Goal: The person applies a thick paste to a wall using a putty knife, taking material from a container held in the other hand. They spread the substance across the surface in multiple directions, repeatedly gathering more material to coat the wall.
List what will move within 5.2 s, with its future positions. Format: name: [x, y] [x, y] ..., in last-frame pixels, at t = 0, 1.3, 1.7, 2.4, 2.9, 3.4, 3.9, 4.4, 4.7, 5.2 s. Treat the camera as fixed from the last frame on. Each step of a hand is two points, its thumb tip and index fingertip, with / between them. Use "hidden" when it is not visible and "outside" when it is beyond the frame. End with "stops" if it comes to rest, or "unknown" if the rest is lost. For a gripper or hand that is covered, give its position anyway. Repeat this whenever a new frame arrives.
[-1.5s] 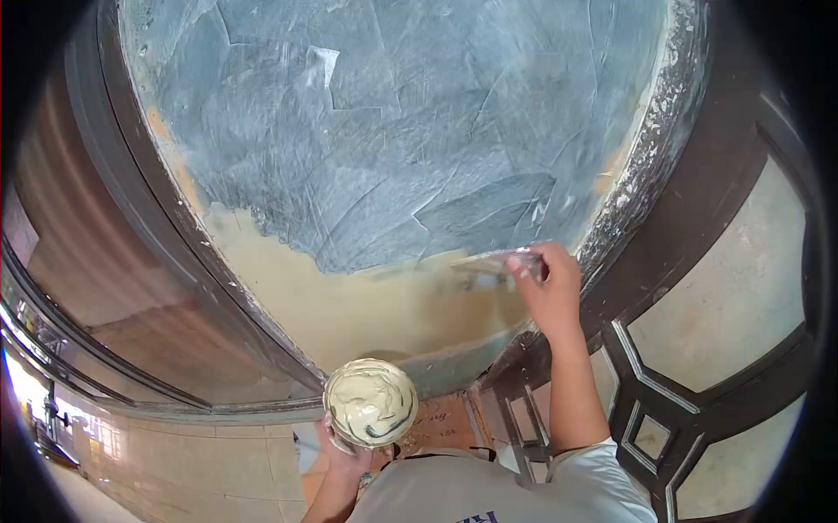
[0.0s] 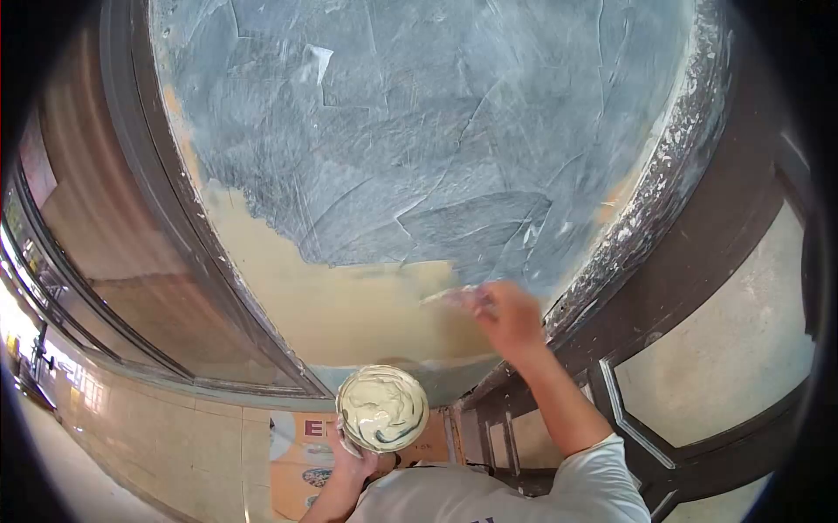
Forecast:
round tub of cream paste: [382, 408] [336, 433] [323, 433] [297, 429] [278, 415] [266, 401] [248, 387] [255, 392] [247, 391] [261, 410]
pink-handled putty knife: [458, 298] [442, 289] [400, 273] [319, 283] [353, 365] [322, 396] [354, 394] [296, 377] [280, 377] [270, 373]
left hand: [338, 416]/[366, 397] [289, 438]/[320, 420] [279, 435]/[309, 419] [258, 430]/[283, 414] [242, 415]/[267, 400] [242, 402]/[266, 388] [214, 388]/[239, 373] [253, 425]/[226, 401] [266, 429]/[227, 424] [256, 436]/[251, 403]
right hand: [477, 300]/[484, 290] [460, 296]/[464, 281] [423, 282]/[426, 266] [356, 286]/[357, 266] [367, 367]/[371, 364] [336, 389]/[331, 383] [370, 391]/[369, 387] [315, 398]/[305, 384] [293, 410]/[280, 395] [280, 408]/[276, 407]

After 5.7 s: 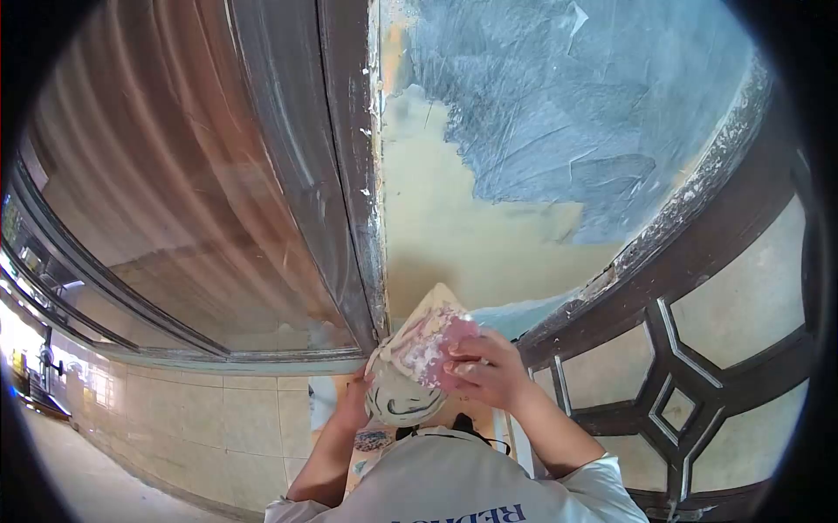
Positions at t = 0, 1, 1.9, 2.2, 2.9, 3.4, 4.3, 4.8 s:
round tub of cream paste: [397, 390] [416, 376] [400, 357] [402, 357] [385, 364] [390, 367] [423, 358] [439, 345]
pink-handled putty knife: [431, 340] [450, 340] [470, 338] [474, 343] [509, 358] [523, 337] [516, 323] [525, 296]
left hand: [371, 375]/[382, 354] [379, 382]/[392, 356] [358, 381]/[372, 352] [350, 367]/[377, 341] [336, 367]/[363, 344] [345, 371]/[371, 349] [377, 366]/[401, 341] [395, 354]/[418, 329]
right hand: [452, 376]/[459, 371] [471, 345]/[474, 328] [488, 336]/[498, 325] [494, 344]/[491, 336] [519, 354]/[525, 347] [539, 337]/[548, 334] [532, 323]/[528, 316] [535, 301]/[533, 301]

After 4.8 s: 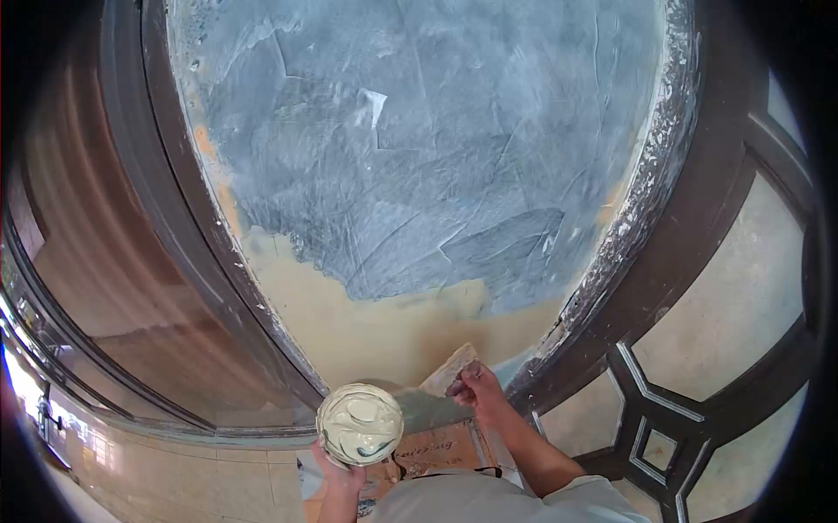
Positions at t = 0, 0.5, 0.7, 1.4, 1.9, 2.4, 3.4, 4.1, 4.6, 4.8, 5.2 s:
round tub of cream paste: [359, 425] [371, 418] [374, 420] [373, 424] [374, 429] [372, 435] [370, 441] [379, 442] stops
pink-handled putty knife: [450, 373] [455, 334] [453, 356] [448, 365] [441, 364] [442, 321] [460, 324] [455, 365] [459, 309] [456, 305] [451, 362]
left hand: [317, 433]/[340, 411] [330, 426]/[354, 404] [332, 428]/[353, 407] [333, 431]/[355, 412] [333, 434]/[356, 416] [328, 442]/[353, 422] [329, 448]/[352, 428] [339, 450]/[360, 429] [346, 445]/[367, 425] stops
right hand: [461, 376]/[461, 375] [467, 338]/[467, 341] [463, 359]/[462, 362] [457, 369]/[456, 371] [449, 367]/[450, 368] [449, 330]/[448, 329] [477, 323]/[467, 327] [466, 367]/[462, 369] [471, 321]/[466, 314] [469, 318]/[463, 313] [459, 367]/[457, 363]

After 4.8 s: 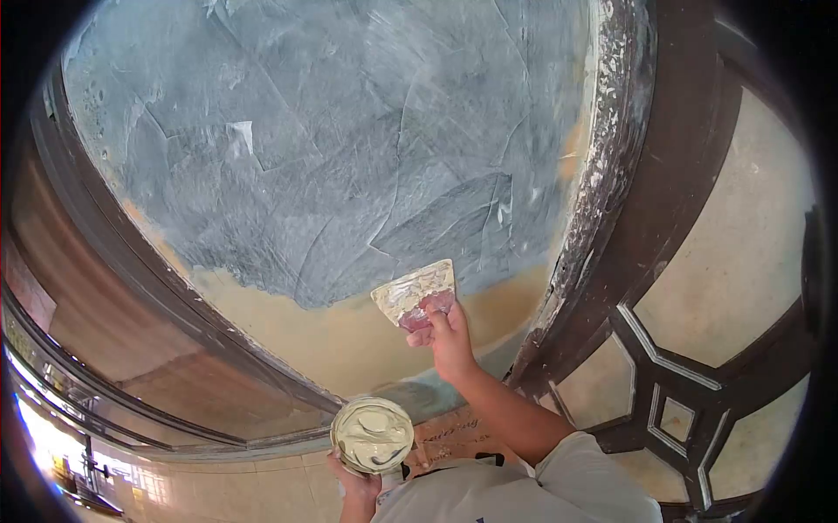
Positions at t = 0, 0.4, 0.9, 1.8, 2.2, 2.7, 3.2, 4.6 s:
round tub of cream paste: [371, 435] [373, 433] [374, 430] [352, 437] [332, 447] [315, 459] [308, 468] [317, 465]
pink-handled putty knife: [416, 295] [436, 349] [408, 310] [374, 325] [406, 367] [325, 333] [363, 400] [327, 340]
left hand: [335, 446]/[356, 424] [335, 443]/[354, 423] [337, 440]/[355, 420] [314, 443]/[334, 425] [299, 455]/[317, 439] [284, 467]/[301, 449] [277, 477]/[292, 461] [288, 470]/[307, 455]
right hand: [431, 307]/[426, 301] [445, 353]/[443, 349] [420, 323]/[418, 319] [382, 336]/[387, 331] [409, 371]/[415, 369] [328, 350]/[336, 343] [367, 407]/[373, 404] [339, 345]/[348, 342]

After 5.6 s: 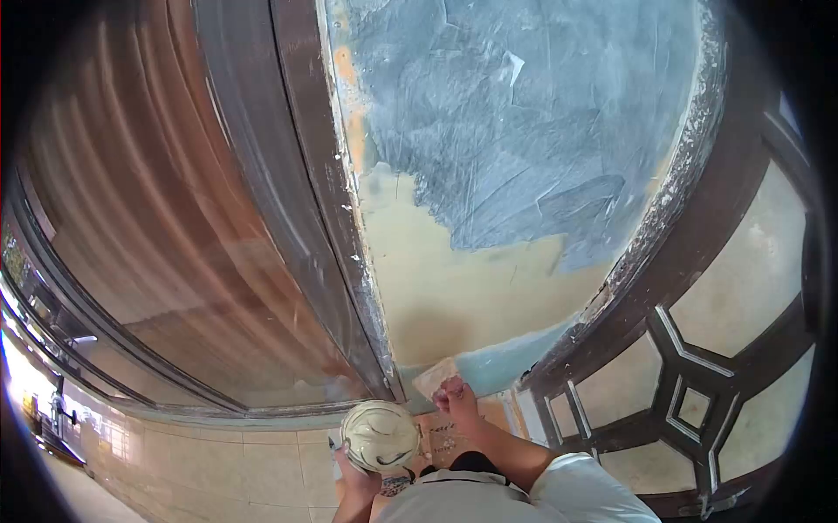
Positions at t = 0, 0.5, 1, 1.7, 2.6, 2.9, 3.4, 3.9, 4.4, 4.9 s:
round tub of cream paste: [380, 437] [406, 422] [437, 408] [449, 406] [457, 404] [464, 402] [489, 386] [496, 392] [523, 380] [520, 387]
pink-handled putty knife: [437, 380] [505, 297] [510, 315] [500, 340] [500, 323] [565, 349] [557, 329] [553, 346] [561, 334] [564, 316]
left hand: [347, 440]/[366, 423] [374, 422]/[394, 409] [404, 410]/[420, 393] [413, 414]/[432, 396] [423, 411]/[437, 395] [433, 408]/[445, 392] [460, 393]/[471, 378] [469, 400]/[476, 386] [501, 387]/[502, 375] [497, 395]/[500, 381]
right hand: [445, 382]/[446, 382] [516, 299]/[526, 303] [529, 310]/[531, 310] [510, 344]/[508, 344] [515, 327]/[523, 322] [563, 355]/[565, 351] [565, 327]/[565, 330] [562, 343]/[557, 350] [567, 334]/[567, 334] [575, 316]/[571, 306]

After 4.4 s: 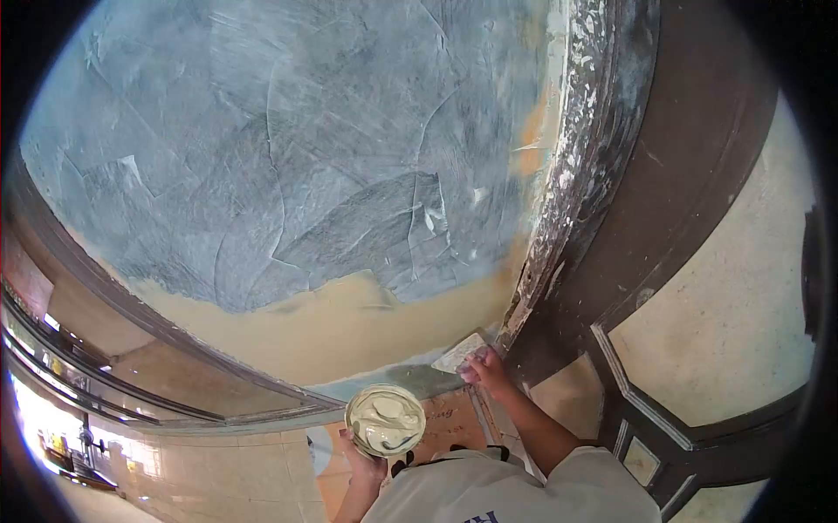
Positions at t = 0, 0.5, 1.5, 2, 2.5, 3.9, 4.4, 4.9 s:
round tub of cream paste: [385, 420] [379, 427] [319, 441] [301, 443] [302, 439] [336, 430] [356, 427] [375, 420]
pink-handled putty knife: [462, 356] [410, 360] [281, 332] [246, 329] [327, 321] [421, 316] [438, 310] [363, 292]
left hand: [347, 429]/[364, 412] [343, 436]/[361, 417] [289, 445]/[306, 429] [271, 445]/[288, 431] [272, 439]/[289, 427] [299, 434]/[320, 418] [318, 431]/[340, 413] [339, 431]/[359, 410]
right hand: [468, 357]/[473, 354] [428, 358]/[421, 347] [317, 351]/[306, 347] [272, 344]/[267, 337] [342, 331]/[359, 321] [428, 317]/[433, 312] [445, 316]/[448, 313] [389, 309]/[390, 294]

